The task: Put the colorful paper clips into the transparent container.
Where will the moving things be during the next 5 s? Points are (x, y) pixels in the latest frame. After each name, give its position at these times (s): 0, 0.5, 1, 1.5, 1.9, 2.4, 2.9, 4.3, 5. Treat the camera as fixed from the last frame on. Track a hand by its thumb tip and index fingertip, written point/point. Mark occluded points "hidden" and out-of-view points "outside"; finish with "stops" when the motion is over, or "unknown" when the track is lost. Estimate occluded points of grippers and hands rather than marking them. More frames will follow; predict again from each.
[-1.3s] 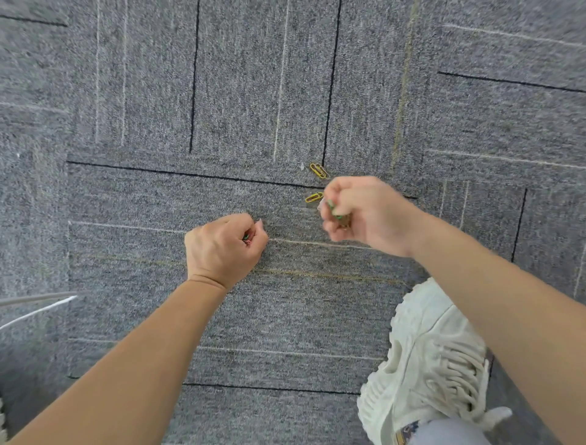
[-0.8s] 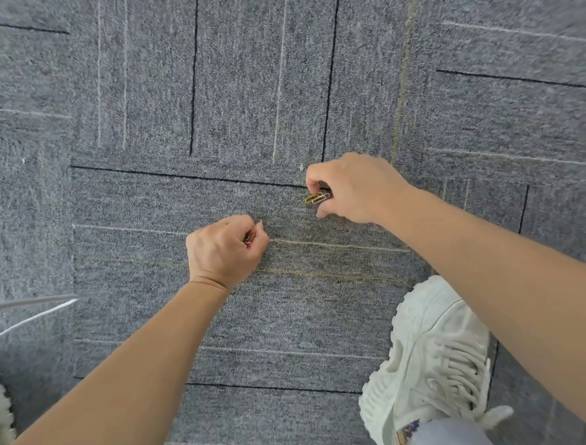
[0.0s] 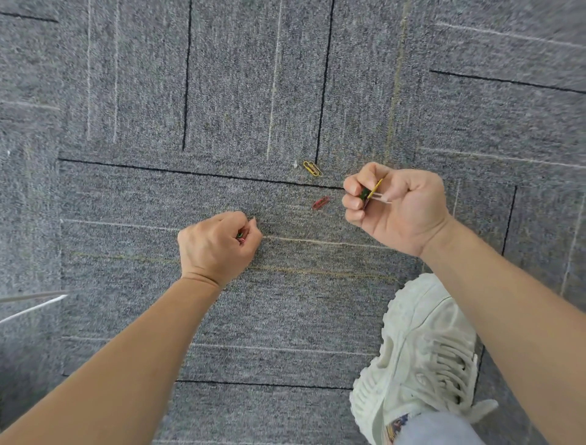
bunch of colorful paper clips: (365, 195) (361, 182) (357, 169) (358, 174) (359, 178) (347, 199) (335, 219) hidden hidden
yellow paper clip: (309, 170) (309, 170) (309, 170) (309, 170) (309, 170) (300, 170) (332, 214) hidden hidden
pale pink paper clip: (381, 198) (371, 189) (361, 180) (360, 184) (359, 187) (349, 208) (339, 228) hidden hidden
right hand: (384, 199)/(376, 186) (312, 210)/(322, 200) (339, 152)/(348, 154) (298, 168)/(316, 178) (359, 168)/(361, 161) (302, 174)/(310, 183) (331, 218)/(331, 207) unknown

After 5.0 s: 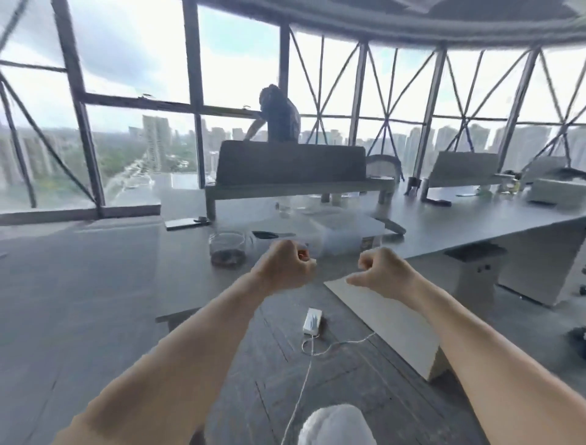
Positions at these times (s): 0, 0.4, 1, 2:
bunch of colorful paper clips: (303, 254) (240, 225) (234, 225) hidden
left hand: (313, 262)/(297, 269) (251, 230)/(239, 234) (248, 225)/(233, 229) (216, 217)/(217, 218)
right hand: (346, 281)/(370, 273) (271, 238)/(289, 230) (263, 216)/(276, 211) (226, 230)/(233, 224)

